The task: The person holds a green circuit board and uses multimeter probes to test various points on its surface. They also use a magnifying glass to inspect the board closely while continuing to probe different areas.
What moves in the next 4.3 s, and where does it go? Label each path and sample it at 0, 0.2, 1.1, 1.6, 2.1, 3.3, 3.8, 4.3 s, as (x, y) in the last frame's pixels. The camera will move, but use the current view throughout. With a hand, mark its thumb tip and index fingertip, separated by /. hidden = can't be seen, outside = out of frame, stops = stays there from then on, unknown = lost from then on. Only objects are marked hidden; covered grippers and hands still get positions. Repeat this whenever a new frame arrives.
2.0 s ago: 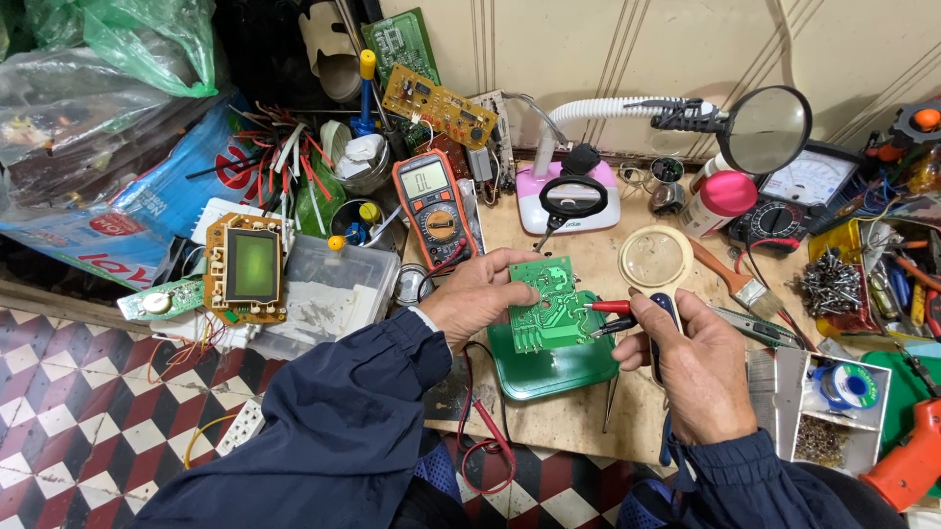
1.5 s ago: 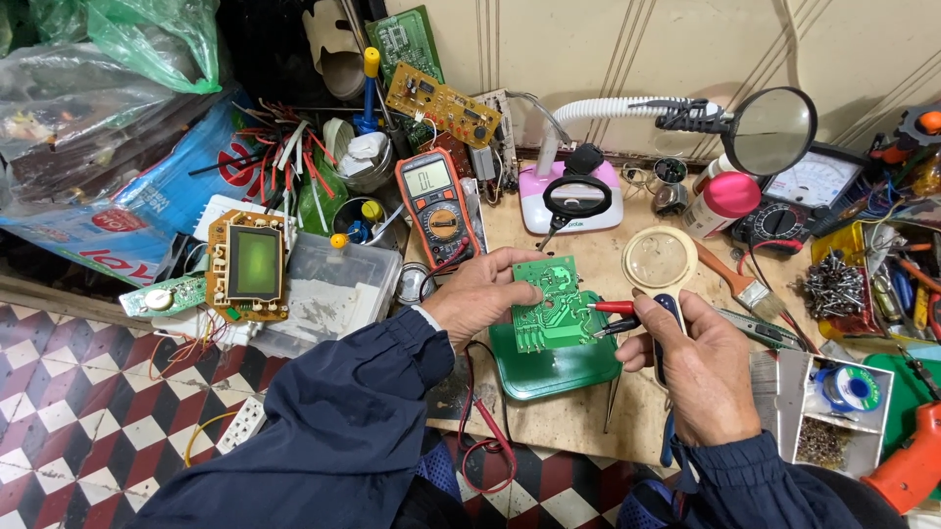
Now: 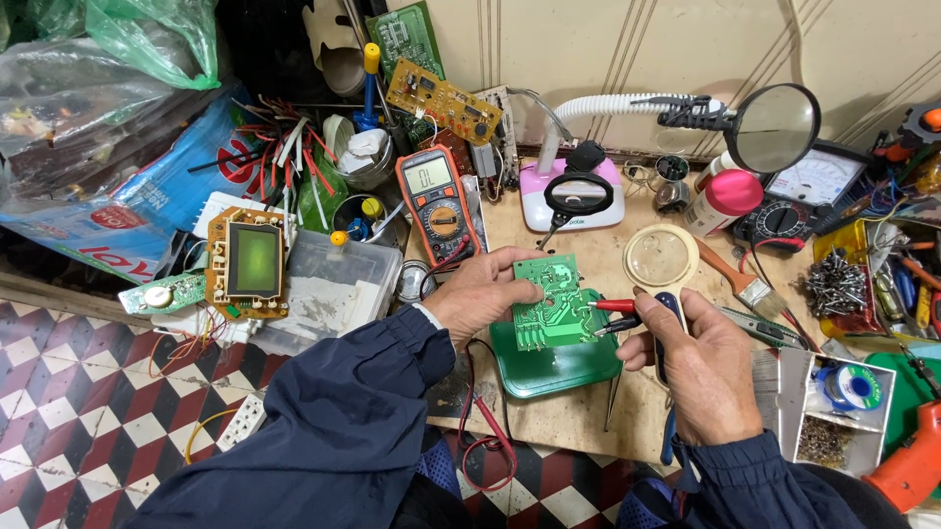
green circuit board with yellow component side and blue relay: (554, 304) (554, 303) (554, 303) (554, 303) (556, 289) (566, 269) stops
cream handheld magnifying glass with dark blue handle: (662, 266) (662, 266) (661, 266) (660, 268) (664, 265) (684, 261) stops
left hand: (542, 295)/(550, 258) (543, 294)/(552, 258) (543, 296)/(553, 257) (541, 293)/(553, 257) (546, 274)/(550, 237) (541, 278)/(541, 247) stops
right hand: (640, 299)/(640, 303) (639, 298)/(636, 296) (638, 299)/(640, 305) (637, 300)/(640, 307) (642, 296)/(647, 296) (654, 292)/(657, 295) stops

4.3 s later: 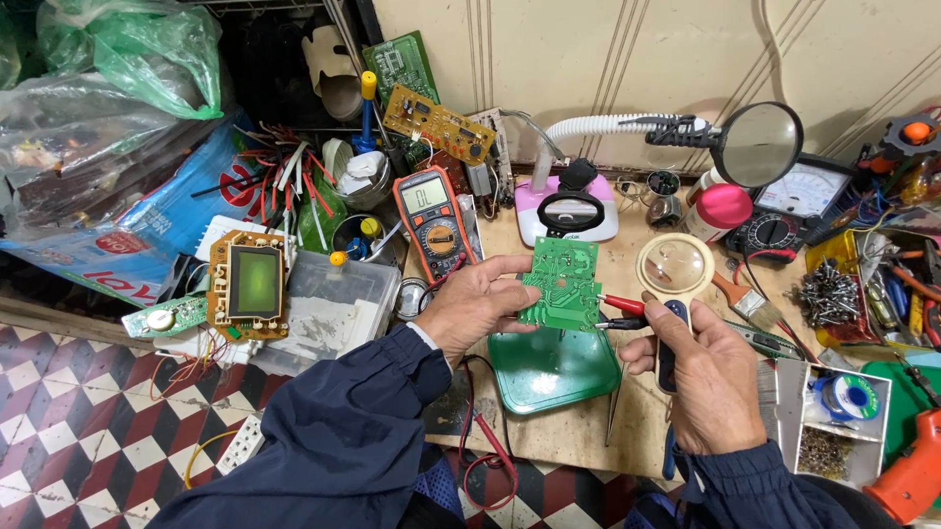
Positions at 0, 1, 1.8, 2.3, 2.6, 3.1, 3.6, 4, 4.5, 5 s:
green circuit board with yellow component side and blue relay: (562, 285) (561, 282) (566, 270) (563, 273) (562, 275) (566, 272) (566, 267) (569, 275) (595, 313) (589, 299)
cream handheld magnifying glass with dark blue handle: (675, 275) (673, 274) (669, 272) (670, 274) (671, 274) (675, 273) (669, 273) (666, 275) (708, 265) (740, 259)
red and black alligator clip test leads: (625, 314) (625, 313) (623, 309) (622, 311) (623, 312) (626, 310) (622, 309) (621, 317) (643, 308) (658, 294)
left hand: (537, 292)/(536, 264) (533, 287)/(535, 257) (530, 271)/(535, 248) (531, 274)/(537, 251) (532, 274)/(537, 251) (531, 275)/(541, 250) (531, 276)/(536, 240) (535, 291)/(543, 248) (543, 300)/(583, 292) (557, 284)/(554, 265)
right hand: (648, 306)/(650, 304) (646, 306)/(647, 301) (644, 306)/(646, 304) (644, 306)/(647, 306) (644, 306)/(646, 299) (648, 305)/(647, 302) (643, 306)/(647, 300) (642, 305)/(645, 308) (665, 300)/(668, 287) (679, 299)/(696, 276)

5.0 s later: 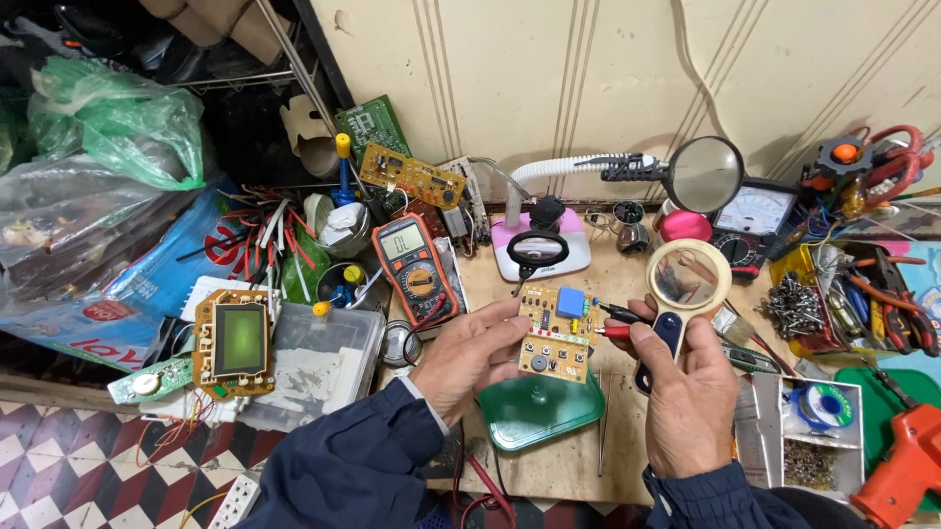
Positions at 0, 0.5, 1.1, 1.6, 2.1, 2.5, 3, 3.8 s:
green circuit board with yellow component side and blue relay: (557, 332) (549, 331) (528, 324) stops
cream handheld magnifying glass with dark blue handle: (687, 285) (665, 285) (636, 290) (533, 339) (530, 343) (529, 344) stops
red and black alligator clip test leads: (619, 323) (610, 326) (587, 312) (596, 317) stops
left hand: (524, 321)/(524, 301) (521, 327)/(523, 299) (500, 319)/(499, 296) (510, 320)/(509, 305) (512, 319)/(514, 307) stops
right hand: (637, 327)/(652, 304) (625, 326)/(632, 299) (628, 324)/(601, 320) (545, 370)/(522, 364) (538, 377)/(515, 356) (538, 379)/(515, 367) (537, 379)/(514, 369) (534, 384)/(511, 362)

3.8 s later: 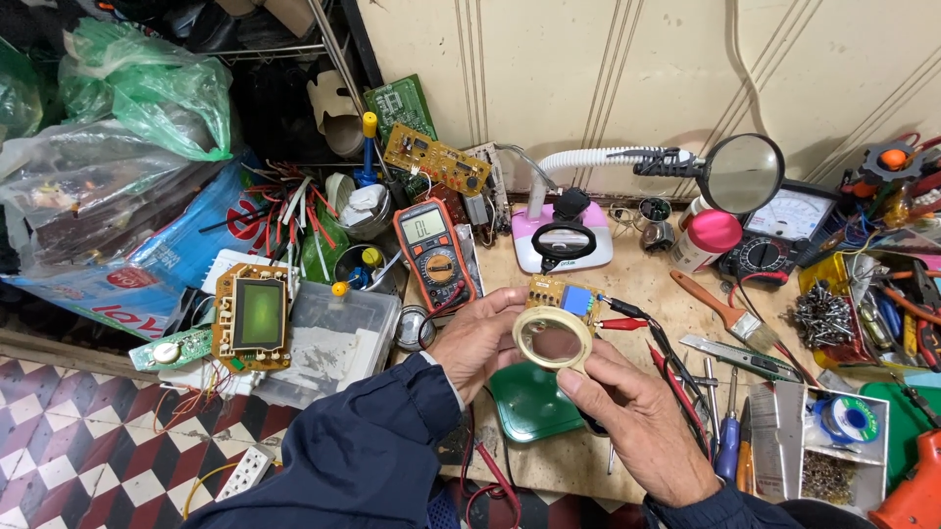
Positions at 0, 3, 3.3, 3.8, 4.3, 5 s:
green circuit board with yellow component side and blue relay: (557, 314) (556, 334) (552, 331) (550, 332) (549, 335) (539, 348)
cream handheld magnifying glass with dark blue handle: (556, 344) (712, 255) (656, 270) (624, 281) (620, 284) (616, 285)
red and black alligator clip test leads: (625, 316) (622, 330) (619, 327) (616, 332) (613, 335) (608, 338)
left hand: (535, 308)/(542, 295) (522, 323)/(534, 293) (518, 322)/(530, 293) (537, 318)/(533, 292) (537, 321)/(531, 305) (547, 314)/(548, 313)
right hand: (562, 379)/(537, 355) (689, 283)/(696, 302) (635, 294)/(657, 339) (622, 317)/(615, 315) (624, 317)/(634, 335) (622, 316)/(624, 334)

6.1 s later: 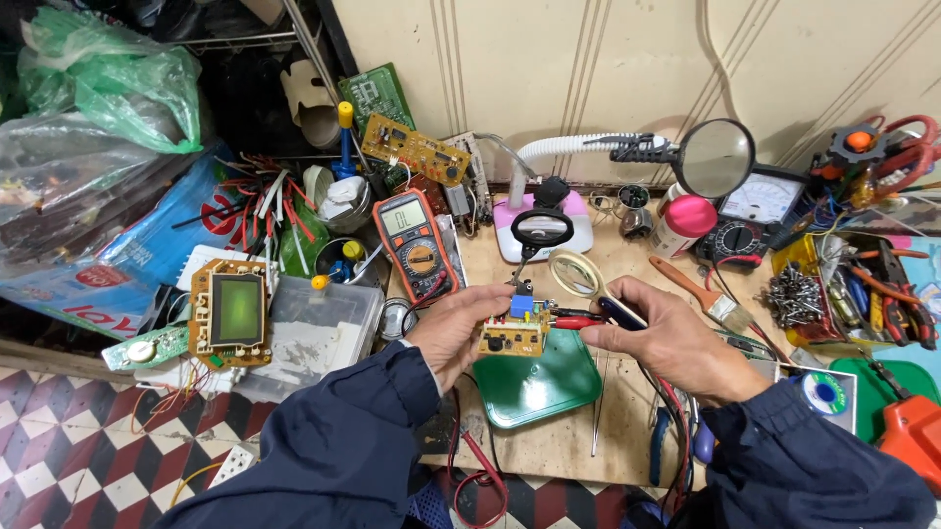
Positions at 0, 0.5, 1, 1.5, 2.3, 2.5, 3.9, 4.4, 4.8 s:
green circuit board with yellow component side and blue relay: (516, 326) (524, 328) (527, 329) (531, 298) (540, 294) stops
cream handheld magnifying glass with dark blue handle: (582, 279) (586, 282) (590, 277) (598, 262) (605, 265) stops
red and black alligator clip test leads: (576, 319) (585, 311) (586, 309) (587, 302) (600, 310) stops
left hand: (510, 303)/(509, 291) (485, 270)/(516, 275) (485, 270)/(518, 276) (500, 280)/(517, 288) (509, 320)/(519, 310) (509, 322)/(520, 314) (503, 325)/(515, 314) (504, 323)/(511, 308) (504, 323)/(510, 309)
right hand: (582, 332)/(591, 310) (583, 328)/(597, 316) (589, 326)/(604, 313) (598, 302)/(607, 296) (611, 289)/(615, 304) stops

